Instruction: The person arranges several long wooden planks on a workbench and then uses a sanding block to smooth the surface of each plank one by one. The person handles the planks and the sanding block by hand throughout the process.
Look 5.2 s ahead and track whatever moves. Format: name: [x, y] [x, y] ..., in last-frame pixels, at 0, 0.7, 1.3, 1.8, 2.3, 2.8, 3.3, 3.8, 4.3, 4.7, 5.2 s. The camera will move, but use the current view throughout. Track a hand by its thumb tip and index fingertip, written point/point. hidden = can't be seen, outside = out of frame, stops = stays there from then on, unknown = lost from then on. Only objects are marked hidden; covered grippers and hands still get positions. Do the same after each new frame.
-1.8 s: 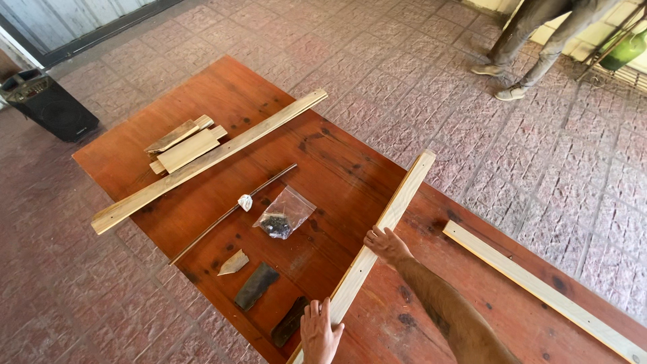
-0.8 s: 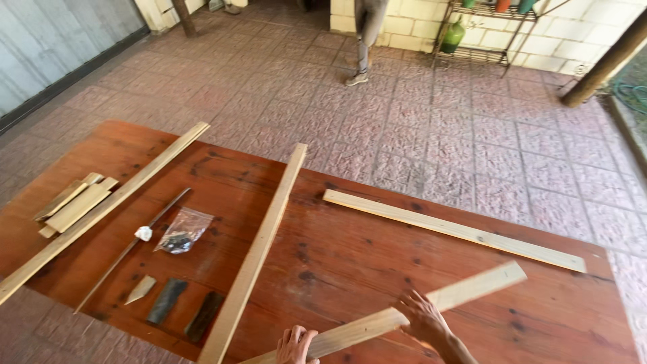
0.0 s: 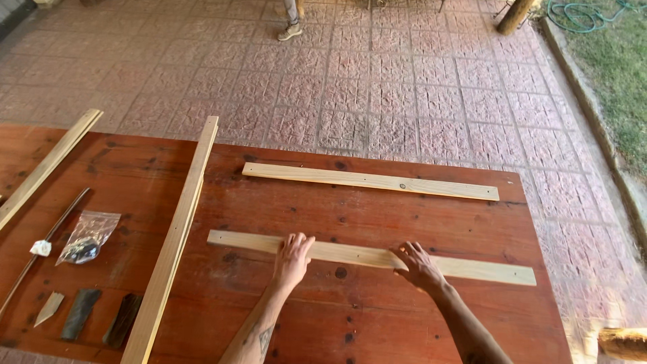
pale wooden plank: [357, 255] [356, 211] [357, 207] stops
left hand: [308, 261]/[313, 242] [312, 214]/[315, 200] [314, 211]/[316, 198] [316, 213]/[317, 198] [317, 213]/[318, 199] [317, 213]/[319, 199] [329, 221]/[329, 205] unknown
right hand: [396, 273]/[391, 251] [392, 226]/[387, 208] [417, 221]/[411, 209] [418, 220]/[409, 207] [420, 220]/[408, 205] [419, 221]/[409, 206] [403, 229]/[400, 214] unknown

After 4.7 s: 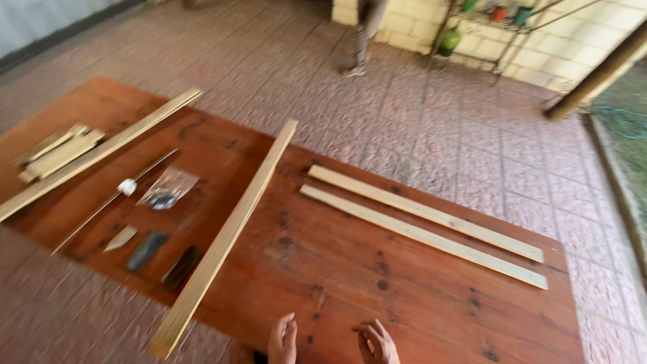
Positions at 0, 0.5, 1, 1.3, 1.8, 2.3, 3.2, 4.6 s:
darker rough-sawn wooden plank: [231, 229] [231, 229] [268, 225] [270, 227] [291, 226] [347, 322] [382, 333] [397, 260]
left hand: [293, 324]/[292, 314] [222, 277]/[218, 264] [228, 260]/[215, 238] [229, 259]/[215, 240] [239, 263]/[232, 240] [284, 327]/[299, 301] [343, 324]/[356, 297] [356, 247]/[361, 229]
right hand: [359, 331]/[352, 330] [272, 238]/[266, 230] [262, 191]/[250, 186] [268, 201]/[253, 192] [296, 201]/[280, 191] [383, 318]/[378, 290] outside/[450, 338] [439, 276]/[435, 258]

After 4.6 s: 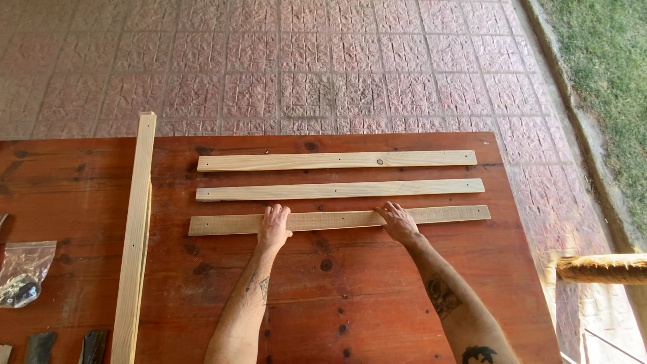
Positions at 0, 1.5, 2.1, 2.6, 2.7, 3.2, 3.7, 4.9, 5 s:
pale wooden plank: [134, 233] [134, 233] [134, 233] [134, 233] [134, 233] [134, 233] [134, 233] [137, 267] [135, 267]
left hand: [290, 236]/[287, 215] [291, 233]/[288, 215] [291, 233]/[289, 215] [294, 233]/[291, 215] [300, 244]/[299, 233] [325, 357]/[327, 348] outside/[250, 363] [128, 310]/[110, 307] [127, 311]/[107, 309]
right hand: [385, 227]/[376, 210] [387, 223]/[377, 209] [388, 225]/[378, 210] [382, 236]/[373, 219] [374, 249]/[364, 232] [363, 354]/[355, 348] [301, 340]/[294, 337] [146, 225]/[133, 227] [147, 225]/[131, 227]

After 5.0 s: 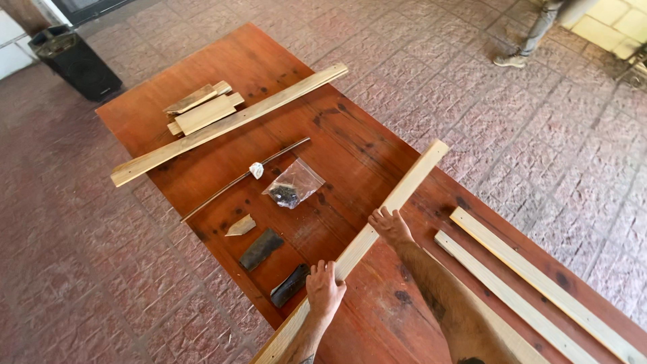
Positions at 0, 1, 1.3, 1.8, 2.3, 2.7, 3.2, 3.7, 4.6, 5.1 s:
pale wooden plank: [356, 250] outside outside outside outside outside outside outside stops
left hand: [340, 281]/[333, 268] outside outside outside outside outside outside outside outside [336, 300]/[332, 280]
right hand: [384, 226]/[374, 219] outside outside outside outside outside outside outside outside [380, 281]/[377, 268]

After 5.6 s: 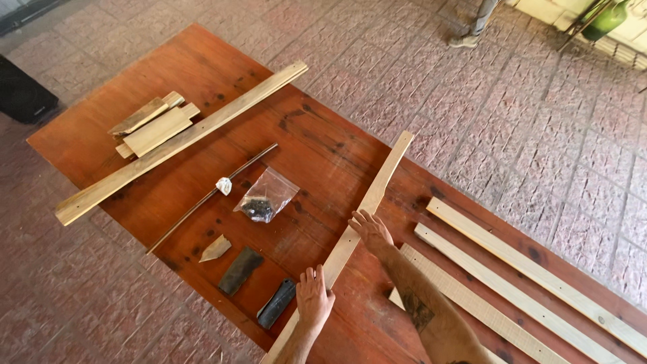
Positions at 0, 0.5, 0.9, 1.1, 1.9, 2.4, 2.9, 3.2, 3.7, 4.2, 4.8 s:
wooden plank with a narrowed end: [344, 249] [342, 252] [392, 306] outside outside outside outside outside outside stops
left hand: [325, 289]/[319, 265] [328, 292]/[321, 268] [350, 355]/[357, 324] outside outside outside outside outside stops
right hand: [370, 236]/[349, 220] [364, 240]/[348, 230] [415, 306]/[399, 288] outside outside outside outside outside stops

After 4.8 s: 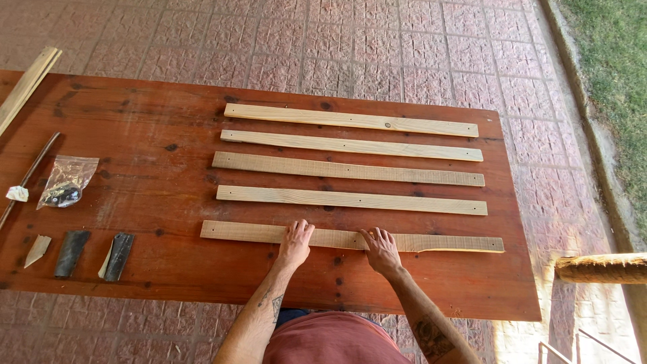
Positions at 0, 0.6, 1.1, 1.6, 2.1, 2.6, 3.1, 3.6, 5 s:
folded dark sandpaper block: [116, 256] [116, 256] [116, 256] [116, 256] [116, 256] [116, 256] [116, 256] [119, 260] [272, 274]
left hand: [303, 245]/[310, 232] [303, 245]/[311, 231] [307, 248]/[315, 231] [313, 257]/[320, 238] [314, 261]/[320, 243] [298, 278]/[300, 267] [208, 280]/[203, 267] [121, 291]/[112, 280] [272, 268]/[276, 267]
right hand: [367, 252]/[362, 232] [367, 252]/[362, 232] [364, 256]/[361, 233] [359, 263]/[358, 241] [360, 267]/[358, 247] [327, 297]/[321, 289] [200, 279]/[194, 274] [137, 255]/[113, 255] [280, 280]/[282, 261]

